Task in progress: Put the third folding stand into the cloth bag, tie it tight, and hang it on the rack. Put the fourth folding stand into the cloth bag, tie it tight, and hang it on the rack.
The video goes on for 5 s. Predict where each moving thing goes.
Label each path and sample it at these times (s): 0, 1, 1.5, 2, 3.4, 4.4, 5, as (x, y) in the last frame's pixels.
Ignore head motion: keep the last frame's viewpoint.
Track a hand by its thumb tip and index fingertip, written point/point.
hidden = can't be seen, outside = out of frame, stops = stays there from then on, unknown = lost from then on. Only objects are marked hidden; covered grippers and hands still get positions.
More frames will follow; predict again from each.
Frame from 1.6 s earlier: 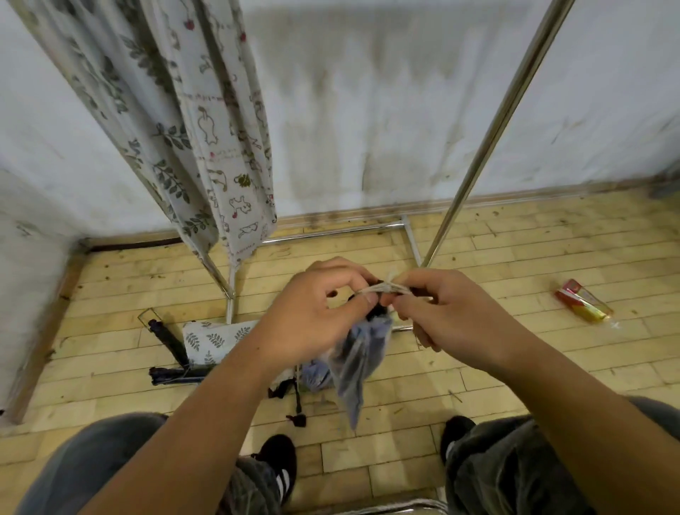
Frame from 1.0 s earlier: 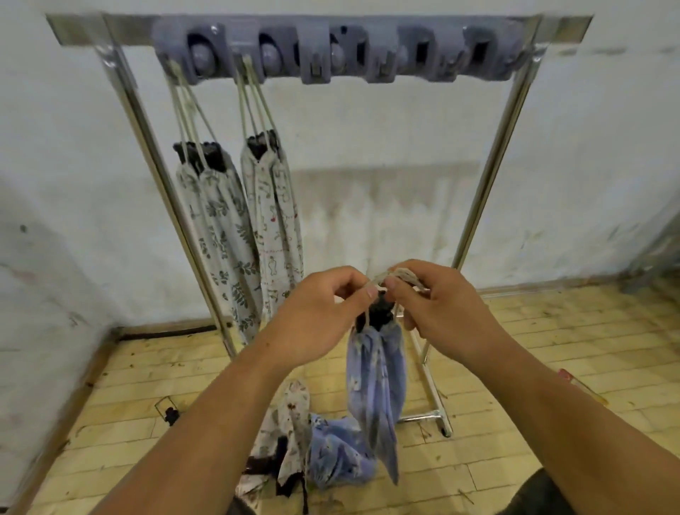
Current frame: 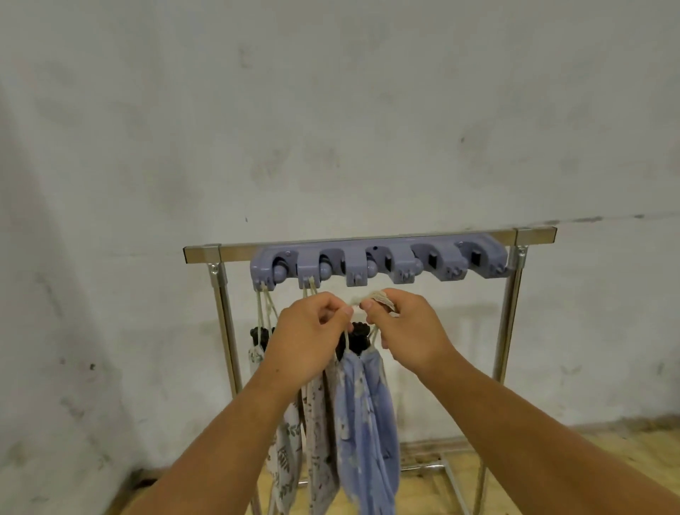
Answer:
blue floral drawstring bag with black stand inside: (367, 419) (370, 405) (361, 426) stops
left hand: (348, 304)/(352, 318) (353, 292)/(357, 296) (345, 372)/(348, 376) (360, 488)/(363, 495) outside outside outside
right hand: (367, 298)/(364, 313) (370, 292)/(363, 301) (383, 378)/(380, 385) (401, 508)/outside outside outside outside

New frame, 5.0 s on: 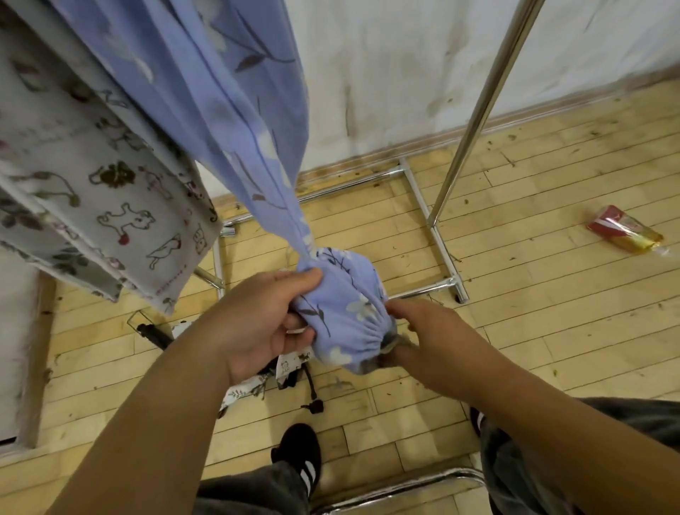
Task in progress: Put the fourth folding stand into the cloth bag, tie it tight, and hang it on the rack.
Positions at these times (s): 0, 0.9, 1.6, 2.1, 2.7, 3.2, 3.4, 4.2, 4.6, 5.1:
blue floral drawstring bag: (342, 308) (379, 321) (376, 321) (380, 311) (376, 310) (366, 308) (370, 309) (380, 301) (378, 308) (372, 307)
left hand: (321, 276)/(328, 295) (383, 302)/(386, 262) (345, 303)/(349, 296) (357, 314)/(386, 275) (351, 308)/(355, 297) (343, 310)/(342, 306) (347, 312)/(348, 307) (365, 304)/(357, 306) (369, 308)/(351, 320) (370, 324)/(367, 303)
right hand: (378, 348)/(371, 316) (375, 282)/(380, 315) (393, 285)/(412, 301) (390, 275)/(401, 299) (416, 288)/(420, 290) (416, 320)/(422, 303) (434, 318)/(437, 313) (486, 338)/(483, 337) (487, 359)/(490, 355) (475, 355)/(479, 351)

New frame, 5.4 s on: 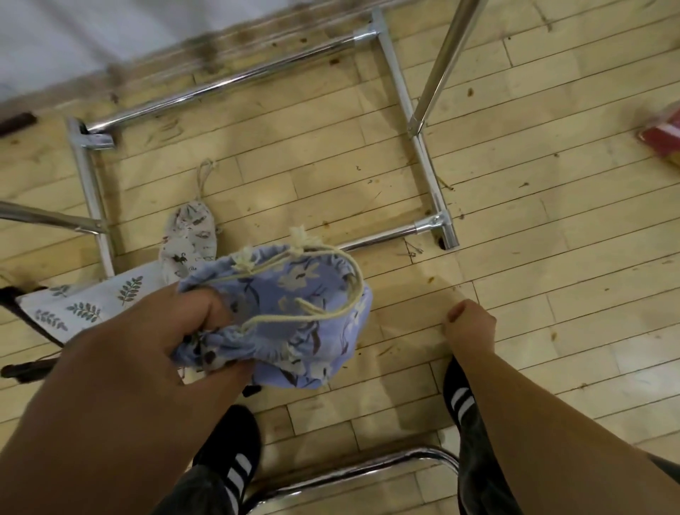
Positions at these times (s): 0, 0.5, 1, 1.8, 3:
blue floral drawstring bag: (287, 315) (267, 344) (192, 427) (179, 469) (138, 461)
left hand: (234, 363)/(209, 331) (247, 421)/(221, 389) (194, 459)/(142, 460) (130, 425)/(92, 483) (184, 472)/(63, 484)
right hand: (456, 318)/(453, 317) (424, 296)/(424, 292) (383, 266)/(382, 259) unknown

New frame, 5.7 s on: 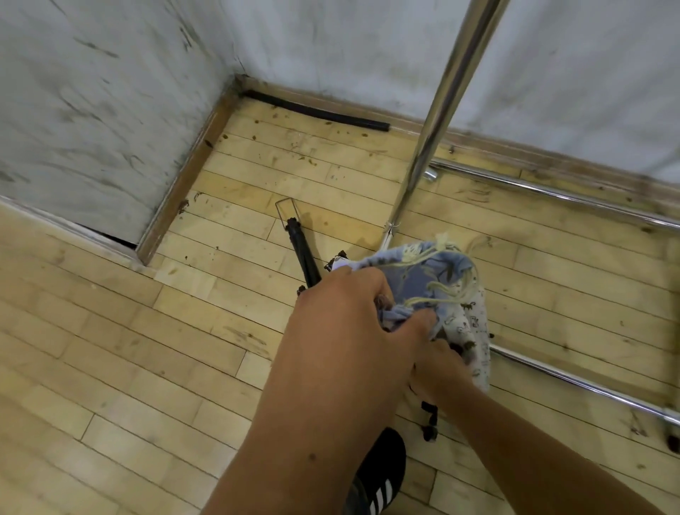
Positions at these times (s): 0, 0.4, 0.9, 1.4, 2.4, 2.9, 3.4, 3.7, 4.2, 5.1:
blue floral drawstring bag: (420, 281) (461, 293) outside outside outside outside outside outside outside outside
black pump-like folding stand with white logo: (452, 350) (468, 358) outside hidden hidden hidden hidden hidden hidden hidden
left hand: (440, 287)/(387, 318) (469, 285)/(389, 313) outside unknown
right hand: (405, 362)/(412, 346) (455, 357)/(457, 353) outside/(676, 452) outside outside unknown

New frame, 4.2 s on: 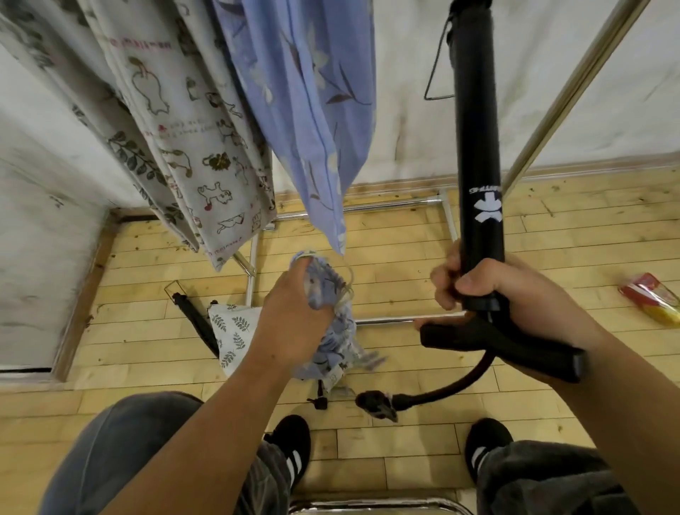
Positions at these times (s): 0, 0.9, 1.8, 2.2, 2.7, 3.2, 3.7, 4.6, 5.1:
blue floral drawstring bag: (329, 319) (361, 324) (365, 318) (370, 325) (378, 304) (382, 299) (376, 298) (382, 296) (376, 293)
black pump-like folding stand with white logo: (482, 191) (420, 220) (412, 243) (403, 248) (430, 229) (437, 220) (441, 218) (448, 235) (485, 217)
left hand: (332, 298)/(322, 259) (375, 281)/(375, 268) (339, 274)/(367, 275) (349, 291)/(385, 262) (317, 287)/(327, 241) (372, 288)/(371, 297) (344, 270)/(353, 261) (346, 272)/(360, 250) (355, 305)/(355, 264)
right hand: (460, 295)/(443, 271) (399, 319)/(387, 289) (399, 324)/(393, 288) (397, 336)/(403, 316) (409, 311)/(408, 283) (409, 301)/(409, 272) (403, 297)/(408, 270) (420, 302)/(421, 272) (440, 285)/(440, 249)

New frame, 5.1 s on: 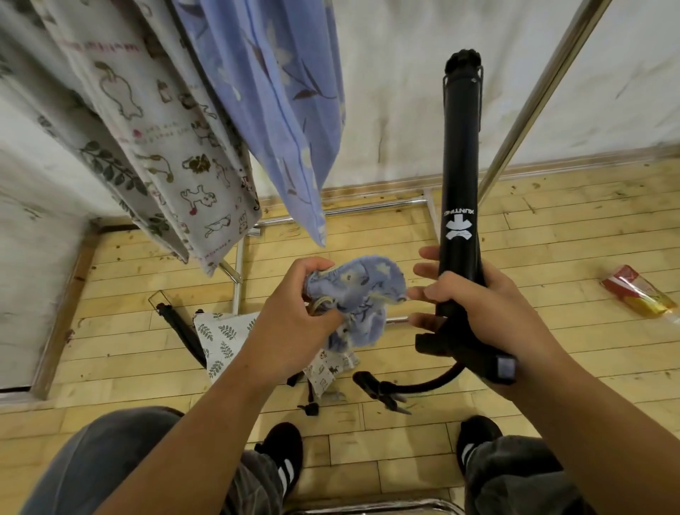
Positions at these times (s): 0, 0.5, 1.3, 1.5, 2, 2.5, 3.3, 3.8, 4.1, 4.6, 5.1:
blue floral drawstring bag: (358, 297) (360, 330) (371, 337) (374, 338) (363, 333) (352, 339) (348, 327) (346, 336) (339, 338) (352, 322) (352, 322)
black pump-like folding stand with white logo: (460, 218) (503, 188) (531, 189) (550, 184) (494, 181) (498, 186) (472, 211) (457, 211) (433, 224) (465, 211) (478, 198)
left hand: (337, 310)/(335, 268) (332, 338)/(341, 297) (346, 339)/(349, 296) (346, 340)/(355, 302) (328, 320)/(352, 287) (344, 290)/(353, 276) (347, 290)/(359, 278) (356, 282)/(365, 283) (352, 284)/(365, 283) (348, 286)/(349, 271) (358, 273)/(360, 299)
right hand: (419, 288)/(418, 251) (443, 262)/(439, 234) (451, 242)/(456, 225) (456, 238)/(469, 223) (434, 257)/(445, 244) (430, 250)/(442, 244) (410, 255)/(396, 258) (403, 262)/(389, 266) (389, 268)/(368, 276) (415, 248)/(396, 254) (421, 246)/(404, 248)

